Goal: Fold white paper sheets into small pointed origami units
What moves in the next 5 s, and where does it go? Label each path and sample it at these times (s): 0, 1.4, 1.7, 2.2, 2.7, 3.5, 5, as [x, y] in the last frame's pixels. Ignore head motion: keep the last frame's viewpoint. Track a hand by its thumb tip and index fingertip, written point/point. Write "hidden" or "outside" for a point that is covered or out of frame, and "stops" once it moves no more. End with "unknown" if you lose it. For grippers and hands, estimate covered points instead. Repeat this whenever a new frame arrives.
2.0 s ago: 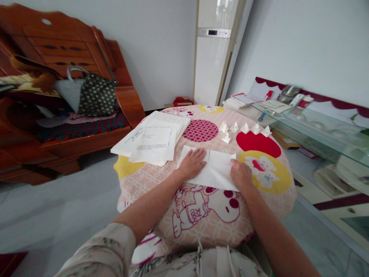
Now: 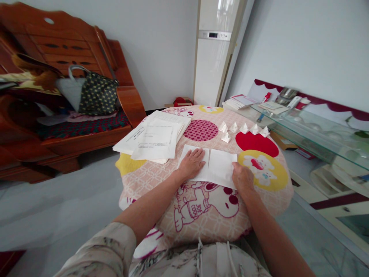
white paper piece: hidden [227, 169] [229, 168] [231, 170] [232, 167] [214, 160] [210, 163]
white paper piece: [193, 163] [194, 164] [195, 164] [195, 161] [163, 140] stops
left hand: [203, 162]/[204, 152] [203, 161]/[204, 152] [195, 155]/[192, 145] [187, 149]/[186, 135] [152, 133]/[144, 120] [204, 164]/[212, 161] [196, 163]/[195, 150]

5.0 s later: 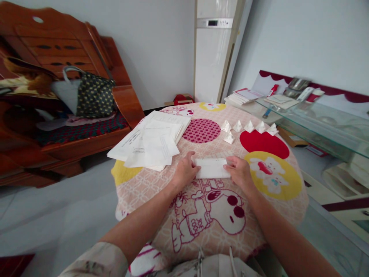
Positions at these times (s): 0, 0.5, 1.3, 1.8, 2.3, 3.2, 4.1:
left hand: [197, 167]/[195, 153] [196, 167]/[194, 152] [196, 167]/[193, 151] [196, 167]/[193, 151] [196, 167]/[194, 151] [199, 168]/[210, 166] [197, 179]/[214, 181]

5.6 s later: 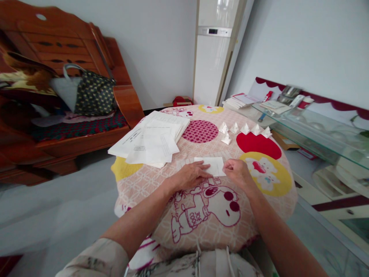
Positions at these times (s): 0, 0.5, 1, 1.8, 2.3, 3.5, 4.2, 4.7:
white paper piece: [212, 166] [210, 165] [210, 165] [212, 175] [210, 178] [206, 170] [212, 164] [209, 165]
left hand: [204, 179]/[213, 178] [201, 179]/[202, 182] unknown
right hand: [226, 171]/[223, 172] [217, 174]/[216, 174] [217, 174]/[215, 175] [217, 167]/[216, 169] [215, 168]/[213, 171] [225, 164]/[225, 165] [226, 160]/[227, 164] [222, 165]/[221, 158]

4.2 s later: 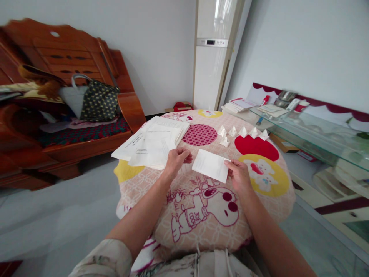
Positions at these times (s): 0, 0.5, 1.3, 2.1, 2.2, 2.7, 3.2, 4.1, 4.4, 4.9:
white paper piece: [210, 165] [208, 166] [205, 174] [205, 167] stops
left hand: [192, 152]/[191, 156] [197, 159]/[195, 153] [199, 161]/[201, 156] [200, 160]/[200, 165] [200, 167]/[200, 163] [197, 166]/[199, 159] [196, 167]/[197, 158] [196, 166]/[197, 157] [196, 166]/[197, 156] [194, 166]/[200, 159]
right hand: [224, 161]/[225, 165] [220, 166]/[219, 159] [217, 182]/[208, 180] [211, 167]/[212, 169] [211, 166]/[211, 165] [213, 170]/[210, 168] stops

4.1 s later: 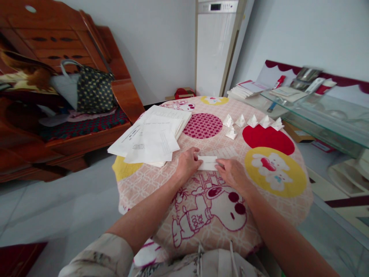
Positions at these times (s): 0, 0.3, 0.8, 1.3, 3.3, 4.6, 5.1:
white paper piece: [208, 163] [207, 163] [206, 163] [209, 162] [208, 162] [209, 174] [216, 166]
left hand: [199, 161]/[199, 151] [199, 161]/[199, 150] [196, 161]/[204, 154] [197, 171]/[210, 173] [202, 174]/[200, 180] [207, 164]/[207, 166] [200, 157]/[200, 160]
right hand: [217, 166]/[216, 162] [217, 165]/[216, 161] [217, 165]/[215, 161] [217, 165]/[215, 162] [213, 167]/[211, 161] [215, 162]/[217, 169] [224, 157]/[225, 162]

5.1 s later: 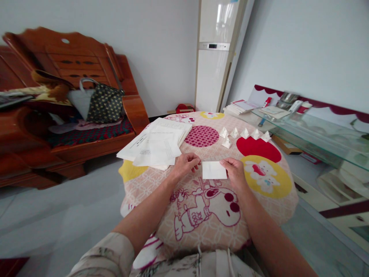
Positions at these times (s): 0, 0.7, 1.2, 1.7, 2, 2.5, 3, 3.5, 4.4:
white paper piece: [214, 170] [210, 164] [213, 164] [214, 158] [211, 169] [211, 171] [212, 169] stops
left hand: [200, 161]/[200, 164] [203, 160]/[200, 166] [203, 161]/[204, 163] [200, 163]/[206, 154] [199, 171]/[215, 157] [199, 175]/[204, 177] [203, 172]/[205, 174] [206, 170]/[206, 169] [207, 169]/[205, 171]
right hand: [220, 161]/[221, 166] [220, 159]/[219, 169] [224, 159]/[228, 170] [219, 164]/[210, 165] [213, 174]/[208, 176] [218, 177]/[211, 177] [219, 184]/[208, 183] [216, 185]/[212, 189] [215, 186]/[209, 185]

